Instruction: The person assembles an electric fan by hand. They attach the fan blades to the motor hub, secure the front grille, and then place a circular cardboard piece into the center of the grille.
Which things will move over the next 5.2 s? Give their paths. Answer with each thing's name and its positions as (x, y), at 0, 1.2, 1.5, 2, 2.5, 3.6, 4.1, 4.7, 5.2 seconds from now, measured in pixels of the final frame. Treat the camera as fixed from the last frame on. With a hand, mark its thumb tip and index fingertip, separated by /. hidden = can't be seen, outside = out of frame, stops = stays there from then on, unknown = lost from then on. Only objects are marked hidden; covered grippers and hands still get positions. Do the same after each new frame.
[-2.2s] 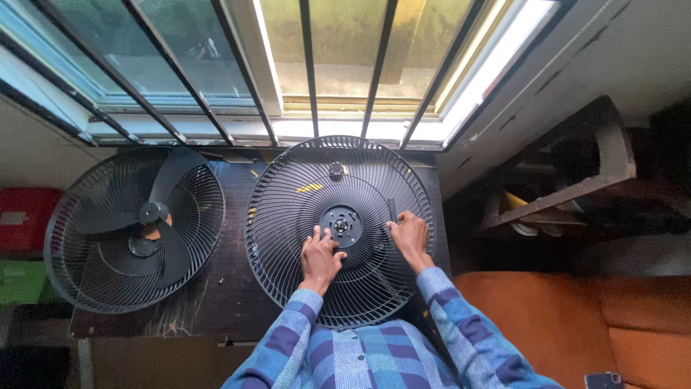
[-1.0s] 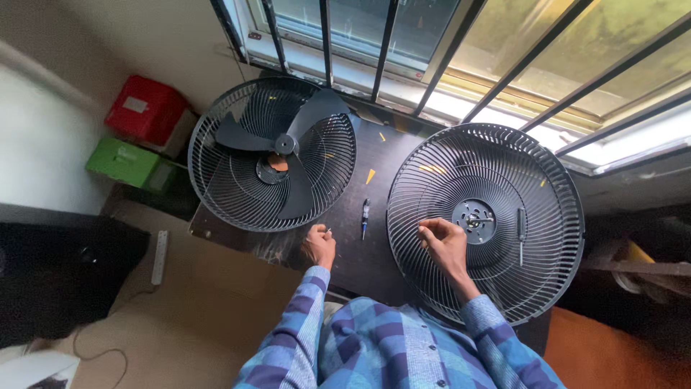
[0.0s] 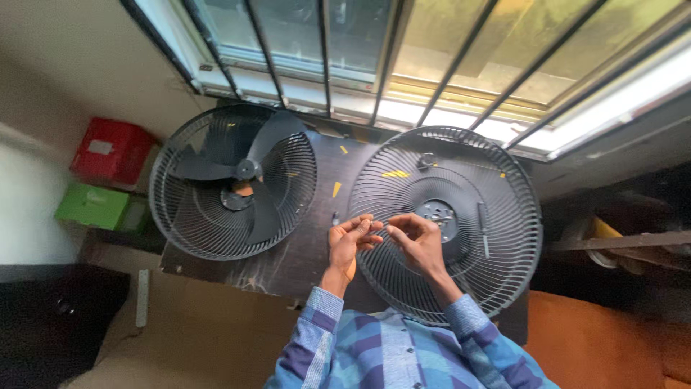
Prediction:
black-handled screwdriver: (483, 226) (483, 226) (483, 226) (483, 226) (483, 226) (479, 228) (472, 226) (464, 203) (461, 204)
small metal screw: (382, 226) (448, 204) (430, 205) (432, 204) (438, 205) (437, 209) (437, 209) (437, 209) hidden
left hand: (365, 221)/(372, 219) (434, 242)/(429, 223) (438, 255)/(431, 224) (437, 256)/(431, 226) (439, 256)/(432, 226) (456, 250)/(442, 235) (444, 239)/(442, 235) (431, 237)/(432, 218) (431, 237)/(435, 213)
right hand: (390, 229)/(390, 224) (446, 205)/(444, 206) (430, 205)/(428, 206) (433, 204)/(432, 206) (435, 203)/(438, 209) (478, 224)/(475, 230) (468, 225)/(461, 227) (457, 202)/(458, 197) (452, 202)/(452, 198)

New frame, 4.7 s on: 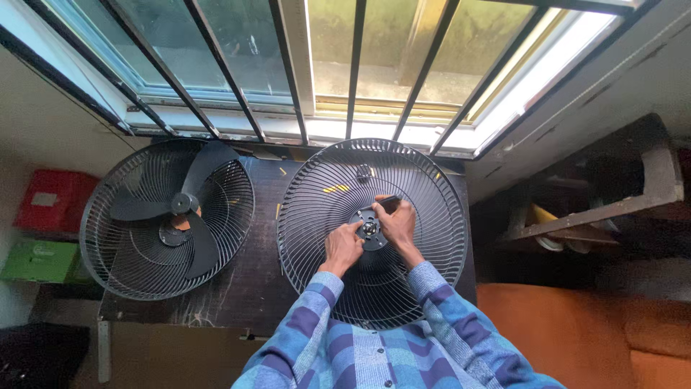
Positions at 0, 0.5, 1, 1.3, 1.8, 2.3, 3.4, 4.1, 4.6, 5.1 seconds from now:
black-handled screwdriver: (382, 204) (381, 205) (381, 205) (381, 205) (381, 202) (376, 203) (366, 202) (369, 190) (366, 189) (365, 194)
left hand: (363, 241)/(362, 223) (363, 242)/(363, 217) (363, 242)/(361, 216) (362, 242)/(360, 216) (362, 242)/(361, 216) (362, 242)/(361, 216) (357, 209)/(357, 204) (364, 246)/(362, 229) stops
right hand: (376, 204)/(377, 199) (373, 205)/(375, 201) (372, 204)/(374, 201) (371, 205)/(373, 201) (371, 205)/(375, 198) (365, 208)/(370, 203) (368, 210)/(368, 191) (365, 188)/(379, 201) (370, 210)/(360, 190) (359, 199)/(368, 196)

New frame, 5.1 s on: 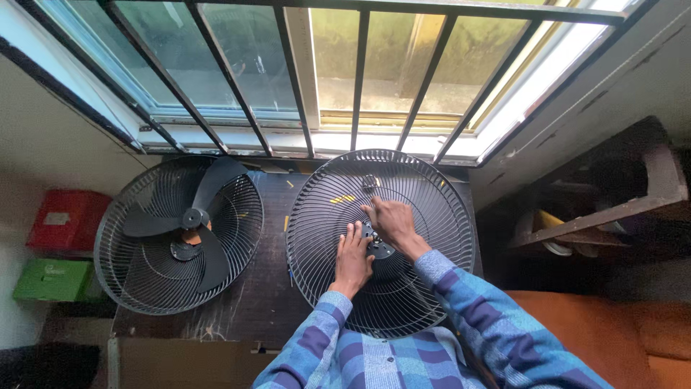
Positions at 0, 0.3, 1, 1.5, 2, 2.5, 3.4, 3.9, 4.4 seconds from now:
right hand: (365, 211)/(374, 208) (372, 218)/(366, 197) (372, 222)/(366, 197) (368, 210)/(378, 211) (371, 217)/(371, 203) (379, 223)/(371, 197) (374, 218)/(373, 195) (371, 215)/(374, 199) (367, 213)/(373, 207)

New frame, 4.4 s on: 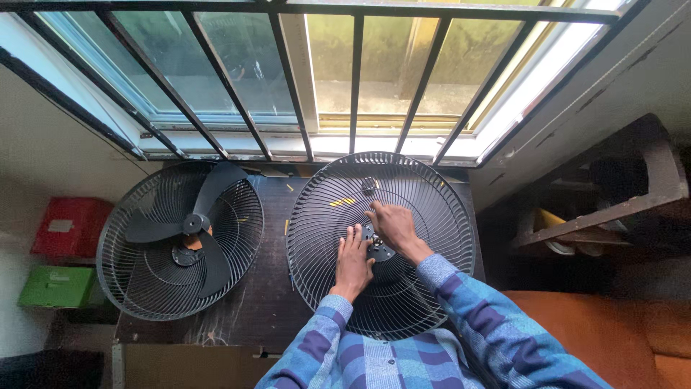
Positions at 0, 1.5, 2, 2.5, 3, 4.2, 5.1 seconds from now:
left hand: (372, 259)/(369, 239) (372, 259)/(369, 238) (373, 258)/(369, 238) (387, 273)/(370, 240) stops

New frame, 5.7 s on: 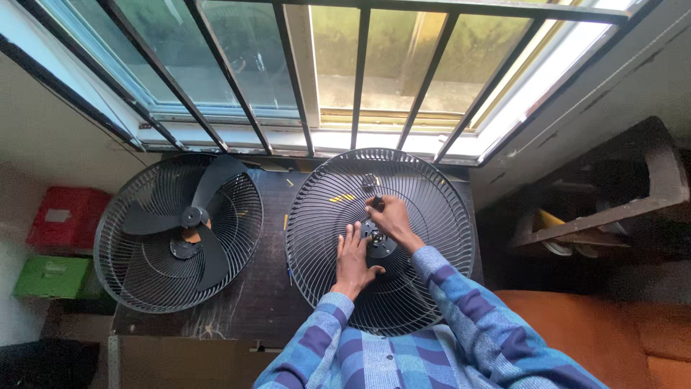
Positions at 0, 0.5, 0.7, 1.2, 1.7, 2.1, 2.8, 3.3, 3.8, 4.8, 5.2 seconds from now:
black-handled screwdriver: (377, 204) (404, 211) (405, 223) (359, 231) (281, 253) (278, 269) (279, 259) (272, 261) stops
left hand: (383, 270)/(369, 236) (384, 271)/(369, 236) (383, 271)/(371, 237) (359, 259)/(360, 254) (285, 267)/(286, 269) (281, 279)/(278, 284) (279, 266)/(277, 268) (283, 247)/(302, 250) (298, 252)/(305, 247) (307, 254)/(312, 253) (294, 261)/(286, 263)
right hand: (367, 208)/(367, 203) (393, 210)/(392, 209) (398, 220)/(396, 221) (351, 244)/(357, 252) (311, 251)/(310, 259) (315, 252)/(316, 256) (329, 260)/(330, 264) (393, 245)/(396, 239) (457, 236)/(470, 226) (455, 233)/(450, 234) (442, 224)/(458, 204)

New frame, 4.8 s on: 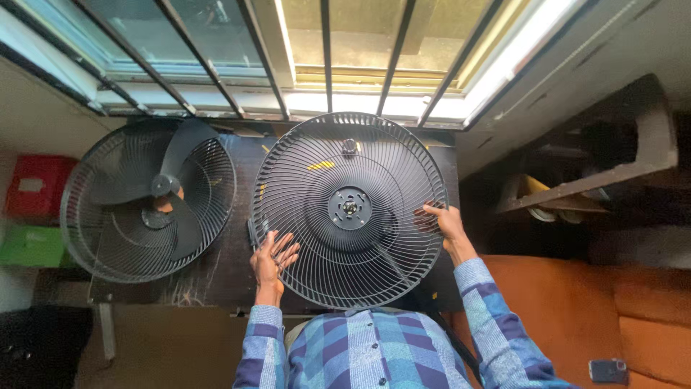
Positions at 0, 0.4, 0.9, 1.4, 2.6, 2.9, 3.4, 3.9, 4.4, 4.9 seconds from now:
three-blade fan propeller: (164, 186) (164, 186) (164, 186) (146, 187) (287, 178) (331, 186) (342, 194) (339, 199) stops
left hand: (270, 233)/(277, 232) (259, 240)/(254, 241) (202, 265)/(194, 262) (179, 240)/(143, 240) (236, 268)/(232, 228) (297, 243)/(288, 210) (310, 243)/(304, 214) (311, 247)/(304, 217) (338, 200)/(339, 198) (339, 200)/(337, 192)
right hand: (426, 209)/(421, 210) (412, 200)/(428, 180) (254, 232)/(249, 224) (192, 239)/(188, 234) (269, 220)/(274, 213) (300, 224)/(308, 218) (341, 214)/(345, 188) stops

